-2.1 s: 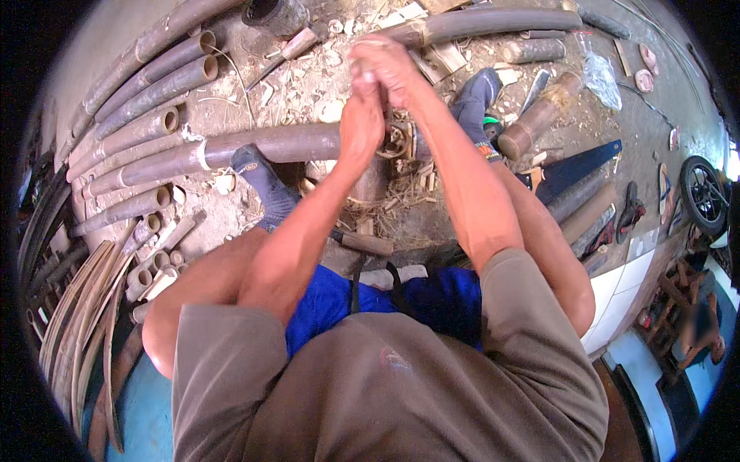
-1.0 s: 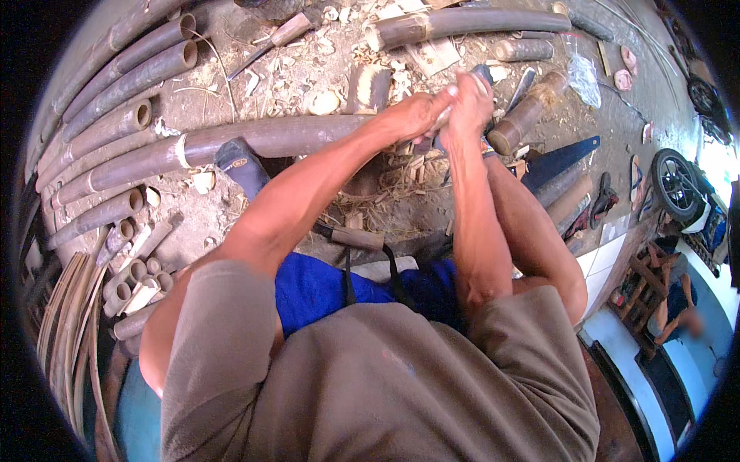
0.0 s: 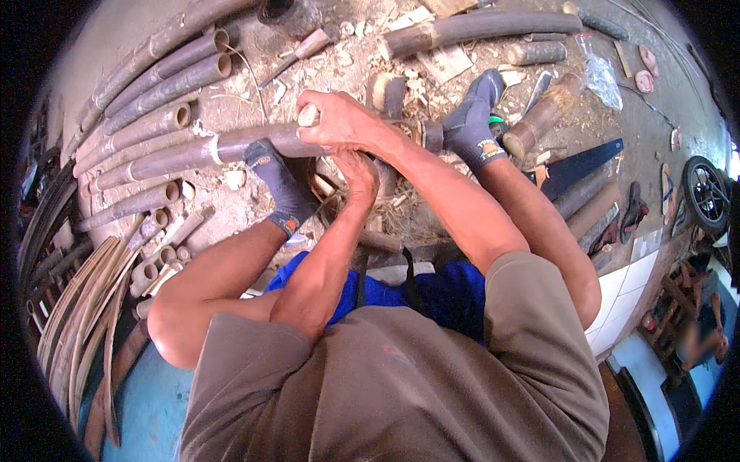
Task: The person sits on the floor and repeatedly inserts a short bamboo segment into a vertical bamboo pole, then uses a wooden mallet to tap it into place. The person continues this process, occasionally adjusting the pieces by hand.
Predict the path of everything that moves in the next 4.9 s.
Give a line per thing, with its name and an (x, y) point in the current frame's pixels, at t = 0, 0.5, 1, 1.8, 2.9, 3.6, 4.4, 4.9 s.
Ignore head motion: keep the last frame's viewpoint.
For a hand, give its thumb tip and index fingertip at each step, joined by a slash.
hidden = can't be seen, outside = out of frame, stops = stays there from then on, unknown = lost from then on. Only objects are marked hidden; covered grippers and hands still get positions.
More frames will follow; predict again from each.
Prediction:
wooden-handled carving knife: (324, 127) (324, 135) (395, 99) (456, 138) (432, 113) (382, 108) (464, 146) (392, 168)
left hand: (340, 131)/(344, 122) (350, 144)/(344, 139) (359, 74)/(402, 88) (474, 116)/(454, 146) (438, 77)/(441, 121) (382, 87)/(381, 108) (512, 89)/(459, 101) (400, 158)/(389, 117)
right hand: (304, 135)/(300, 113) (305, 148)/(301, 129) (336, 71)/(339, 68) (481, 98)/(483, 95) (436, 53)/(445, 56) (344, 58)/(345, 59) (451, 163)/(472, 148) (369, 173)/(376, 167)

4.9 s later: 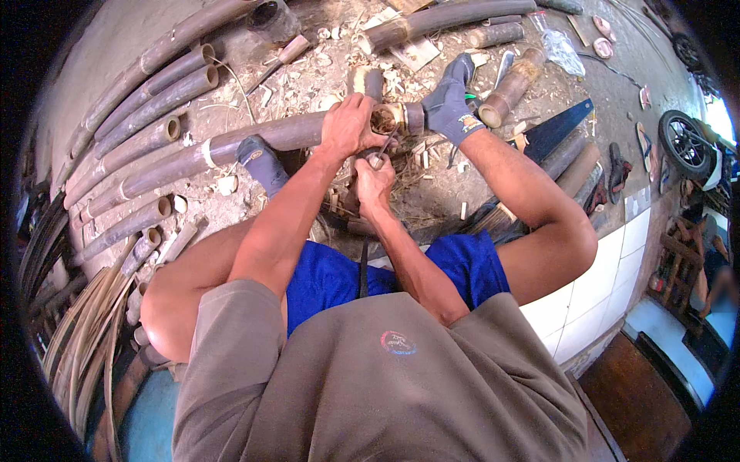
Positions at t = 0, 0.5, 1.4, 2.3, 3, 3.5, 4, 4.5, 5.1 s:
wooden-handled carving knife: (379, 156) (411, 151) (403, 166) (393, 159) (371, 161) (352, 148) (402, 153) (408, 175) (402, 196)
medium-length dark bamboo pole: (446, 17) (446, 17) (446, 17) (446, 17) (446, 17) (446, 17) (446, 17) (453, 12) (469, 13)
left hand: (386, 145)/(371, 108) (401, 135)/(371, 110) (394, 144)/(368, 112) (377, 148)/(357, 108) (369, 140)/(360, 109) (363, 139)/(359, 108) (390, 130)/(356, 106) (397, 52)/(371, 27) (430, 80)/(413, 81)
right hand: (358, 163)/(364, 158) (402, 167)/(406, 166) (383, 167)/(389, 171) (384, 178)/(390, 175) (352, 158)/(357, 164) (363, 115)/(356, 126) (390, 162)/(400, 163) (397, 192)/(412, 189) (397, 206)/(415, 201)

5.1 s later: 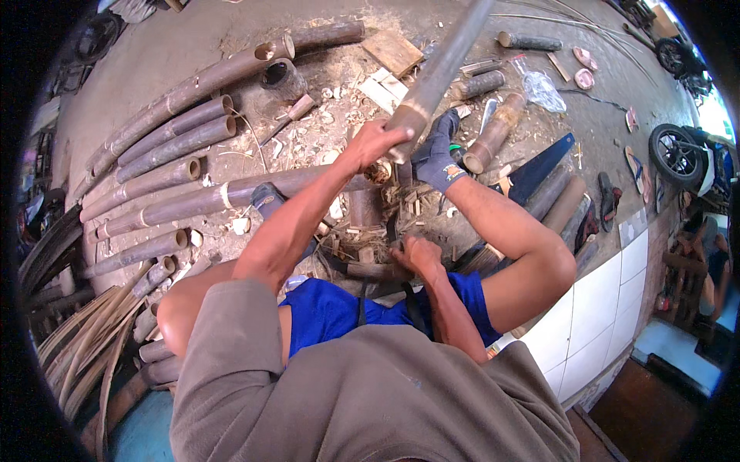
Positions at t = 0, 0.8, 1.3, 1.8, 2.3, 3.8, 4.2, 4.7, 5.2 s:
wooden-handled carving knife: (395, 240) (401, 237) (405, 251) (405, 251) (405, 251) (405, 251) (405, 251) (404, 247) (426, 93)
medium-length dark bamboo pole: (442, 67) (320, 73) (368, 86) (392, 95) (390, 92) (412, 79) (415, 69) (411, 76) (411, 76)
left hand: (410, 134)/(399, 135) (379, 126)/(337, 99) (402, 147)/(361, 113) (407, 150)/(376, 109) (401, 126)/(368, 82) (354, 106)/(332, 102) (346, 164)/(339, 164) (345, 155)/(337, 156) (411, 98)/(412, 132)
right hand: (392, 250)/(408, 245) (389, 237)/(399, 224) (450, 147)/(464, 144) (462, 188)/(476, 155) (339, 39)/outside (400, 114)/(408, 115) (420, 95)/(437, 95) (397, 265)/(415, 256) (412, 99)/(427, 98)

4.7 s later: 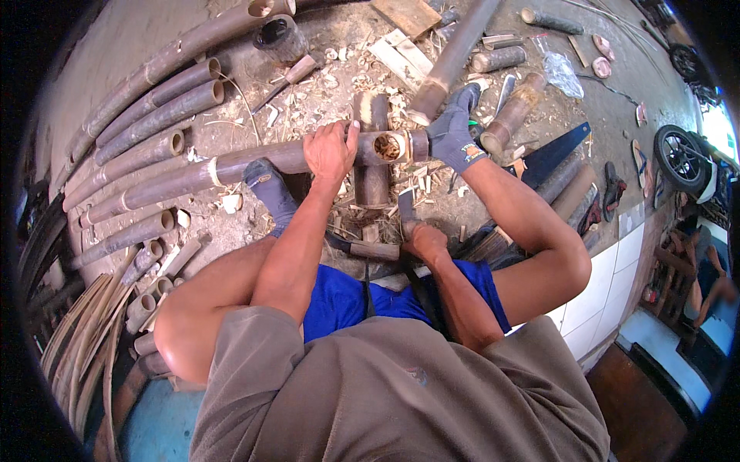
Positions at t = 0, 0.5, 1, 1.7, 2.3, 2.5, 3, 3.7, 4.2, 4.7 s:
wooden-handled carving knife: (412, 225) (477, 75) (389, 115) (437, 136) (375, 119) (422, 103) (402, 186) (410, 195) (410, 205) (411, 223)
long bamboo pole with a carved hole: (249, 163) (249, 163) (249, 163) (249, 163) (249, 163) (249, 163) (250, 167) (249, 167) (246, 171) (226, 181)
left hand: (355, 125)/(346, 125) (448, 74)/(440, 109) (353, 88)/(392, 100) (445, 111)/(428, 150) (356, 102)/(363, 115) (403, 74)/(409, 107) (378, 157)/(357, 130) (355, 169)/(351, 129) (347, 167)/(347, 131) (360, 165)/(343, 131)
right hand: (402, 242)/(421, 232) (450, 76)/(462, 75) (353, 81)/(365, 80) (455, 106)/(451, 112) (343, 86)/(343, 79) (419, 94)/(425, 75) (388, 190)/(396, 186) (403, 199)/(416, 191) (400, 212)/(415, 205) (483, 100)/(492, 98)

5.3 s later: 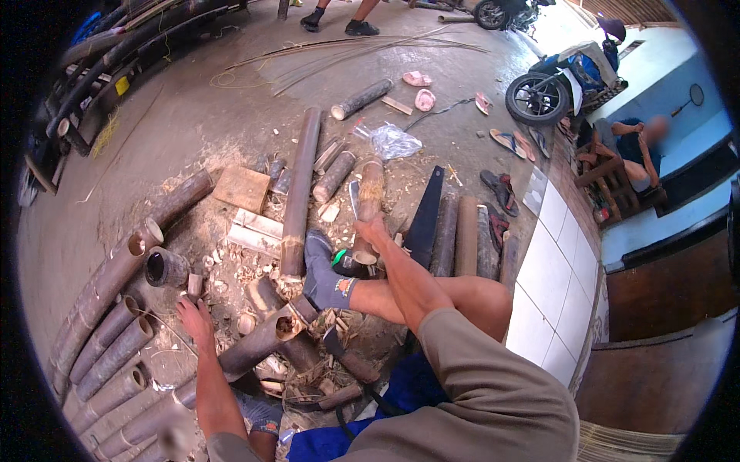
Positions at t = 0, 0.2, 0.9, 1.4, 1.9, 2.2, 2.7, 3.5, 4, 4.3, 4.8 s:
wooden-handled chisel: (194, 295) (178, 294) (260, 300) (258, 303) (269, 303) (285, 305) (289, 321) (272, 302) (288, 306) (278, 308) (260, 313)
thick frayed bamboo mallet: (369, 206) (356, 230) (421, 270) (358, 273) (338, 276) (301, 309) (304, 332) (311, 295) (297, 307) (290, 331) (323, 319)
left hand: (199, 300)/(182, 294) (194, 295)/(179, 293) (271, 289)/(265, 283) (273, 293)/(269, 289) (285, 296)/(277, 291) (303, 304)/(289, 291) (303, 307)/(292, 294) (293, 300)/(283, 290) (307, 305)/(295, 290) (310, 314)/(295, 295) (279, 304)/(273, 297)
right hand: (352, 218)/(381, 212) (363, 201)/(364, 207) (420, 335)/(407, 305) (376, 349)/(372, 306) (354, 345)/(356, 293) (337, 337)/(328, 281) (351, 358)/(349, 313) (350, 348)/(350, 292) (333, 345)/(334, 299) (339, 359)/(338, 314) (355, 351)/(355, 310)

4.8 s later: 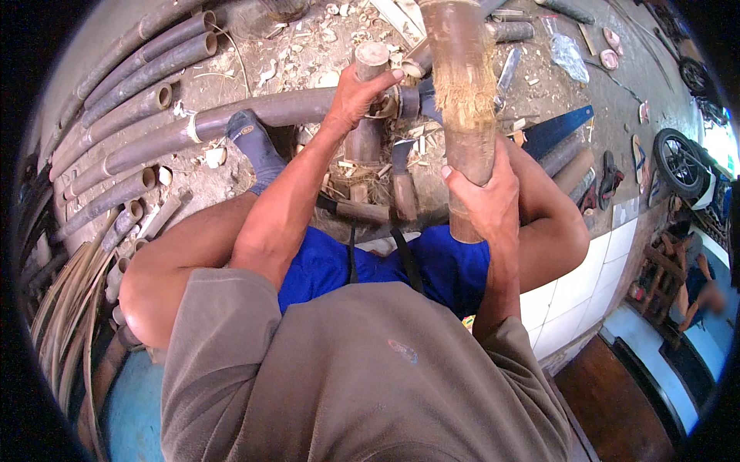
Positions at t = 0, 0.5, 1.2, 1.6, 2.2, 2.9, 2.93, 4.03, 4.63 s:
wooden-handled chisel: (372, 69) (378, 73) (380, 68) (382, 70) (391, 79) (388, 45) (389, 48) (416, 63) (418, 131)
thick frayed bamboo mallet: (467, 104) (463, 94) (479, 71) (482, 66) (436, 63) (478, 117) (482, 113) (483, 135) (483, 156)
left hand: (402, 73)/(393, 68) (406, 77)/(399, 69) (406, 78)/(399, 68) (408, 78)/(401, 68) (416, 97)/(412, 80) (405, 67)/(389, 57) (400, 71)/(385, 56) (419, 81)/(404, 50) (428, 148)/(430, 127)
right hand: (451, 167)/(479, 132) (447, 165)/(475, 128) (451, 152)/(489, 109) (450, 147)/(491, 104) (426, 149)/(464, 105) (441, 181)/(473, 151) (444, 180)/(475, 153) (444, 199)/(479, 166) (440, 225)/(483, 186)

